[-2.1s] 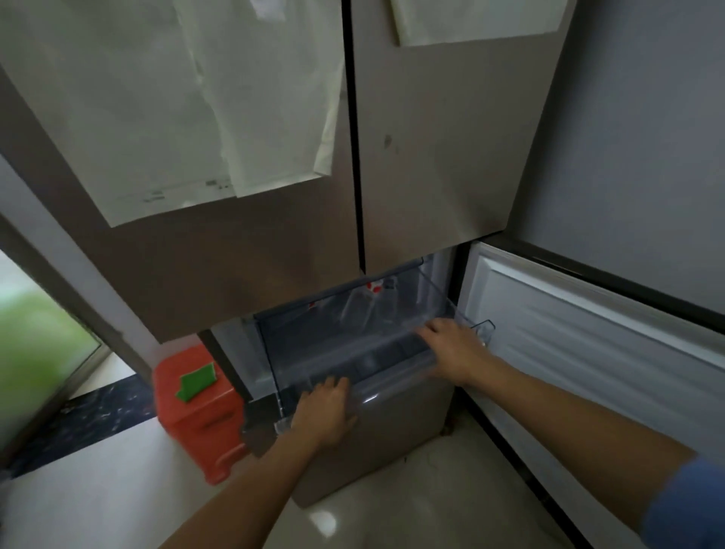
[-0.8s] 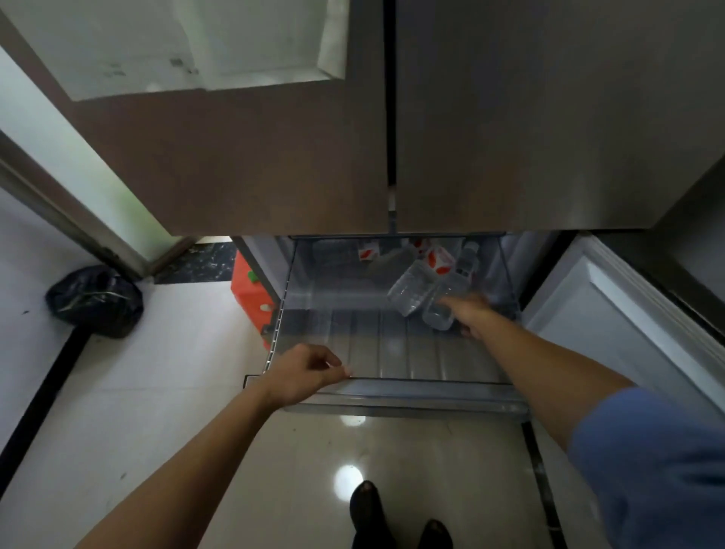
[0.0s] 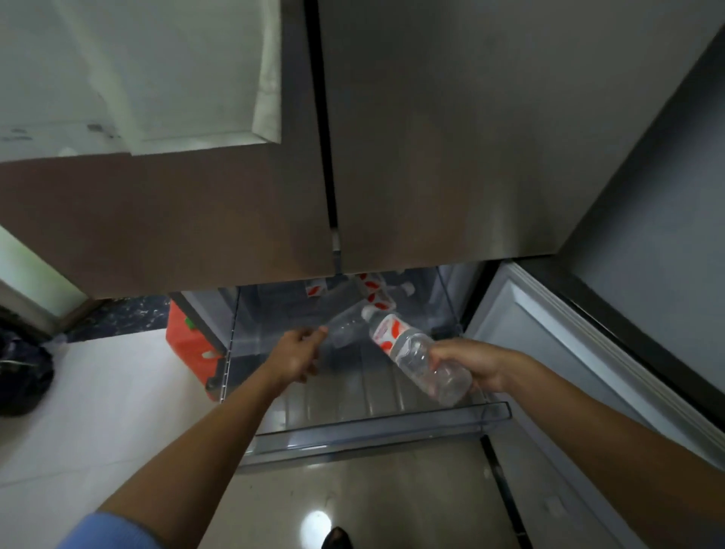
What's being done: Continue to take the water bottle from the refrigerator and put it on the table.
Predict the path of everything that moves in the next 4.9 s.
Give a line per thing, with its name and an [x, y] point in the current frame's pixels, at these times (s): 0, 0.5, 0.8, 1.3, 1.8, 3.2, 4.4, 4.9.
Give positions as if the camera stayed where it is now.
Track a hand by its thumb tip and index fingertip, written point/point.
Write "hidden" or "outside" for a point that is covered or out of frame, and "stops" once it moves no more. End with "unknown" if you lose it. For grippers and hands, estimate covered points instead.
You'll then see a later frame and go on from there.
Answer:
water bottle with red label: [417, 355] [356, 377] [316, 380] [316, 389] [275, 405] hidden hidden hidden
water bottle with red label: [358, 315] [358, 315] [358, 315] [366, 331] [353, 352] hidden hidden hidden
left hand: [324, 327]/[322, 339] [292, 342]/[295, 361] [256, 345]/[263, 359] [269, 352]/[272, 368] [232, 348]/[223, 364] unknown
right hand: [429, 370]/[416, 365] [384, 356]/[375, 349] [403, 288]/[408, 290] [402, 320]/[403, 336] [356, 318]/[362, 317] unknown

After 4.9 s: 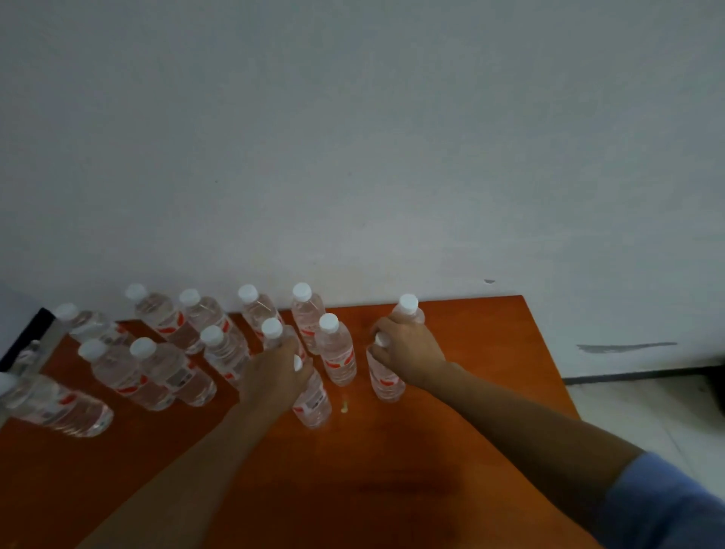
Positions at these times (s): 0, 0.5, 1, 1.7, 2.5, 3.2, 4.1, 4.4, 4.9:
left hand: [311, 354]/[300, 348] [363, 348]/[352, 349] outside unknown
right hand: [369, 343]/[373, 331] [447, 387]/[464, 356] outside unknown

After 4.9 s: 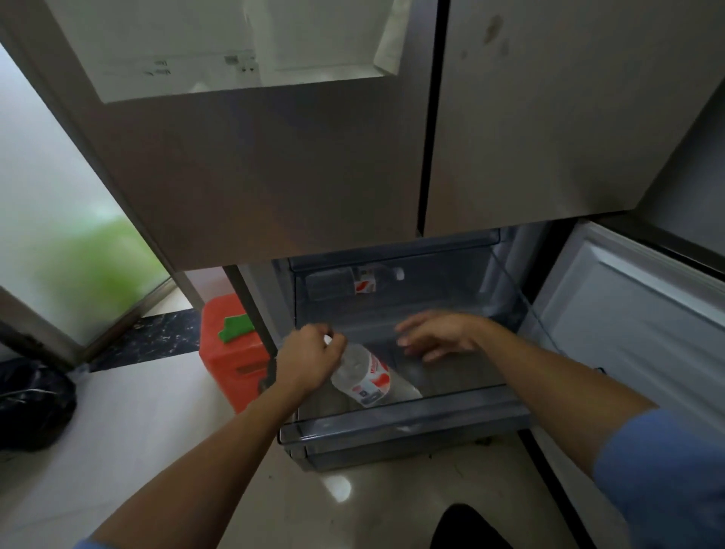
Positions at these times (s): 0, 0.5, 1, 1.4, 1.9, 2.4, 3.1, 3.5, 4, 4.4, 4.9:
water bottle with red label: [372, 379] [365, 384] [367, 385] [356, 377] [290, 373] outside hidden hidden hidden hidden hidden
water bottle with red label: [350, 282] [350, 282] [353, 300] [382, 314] [418, 310] outside hidden hidden hidden hidden hidden
left hand: [341, 330]/[334, 353] [328, 330]/[321, 348] [333, 329]/[326, 348] [356, 326]/[338, 337] [274, 293]/[253, 302] outside unknown
right hand: [401, 350]/[394, 338] [382, 272]/[391, 264] [384, 321]/[394, 314] [410, 314]/[417, 305] [398, 252]/[410, 238] outside/[146, 500] unknown

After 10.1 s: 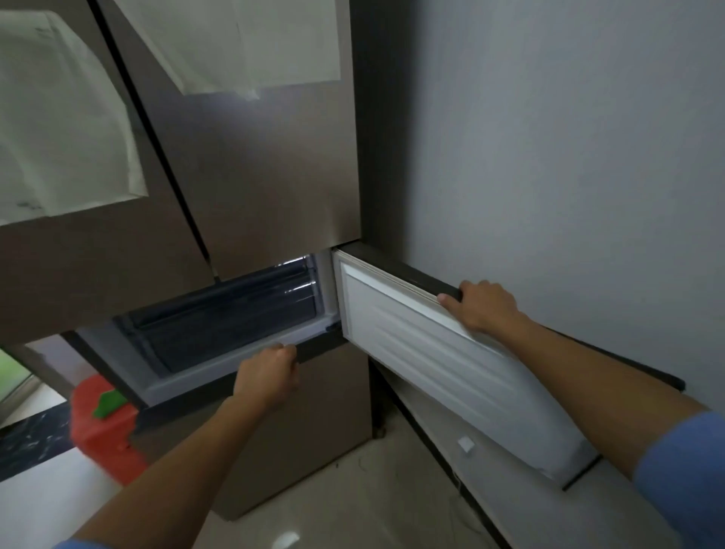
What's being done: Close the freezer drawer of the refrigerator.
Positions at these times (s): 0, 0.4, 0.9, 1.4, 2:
freezer door with white lining: [470, 362] [423, 404] [234, 405] [234, 348] [252, 324]
left hand: [295, 357]/[292, 362] [262, 390]/[258, 397] [132, 399]/[141, 404] [69, 375]/[34, 346] [80, 358]/[56, 326]
right hand: [439, 294]/[465, 295] [394, 317]/[410, 340] [247, 361]/[261, 343] [174, 355]/[177, 338] [186, 332]/[175, 315]

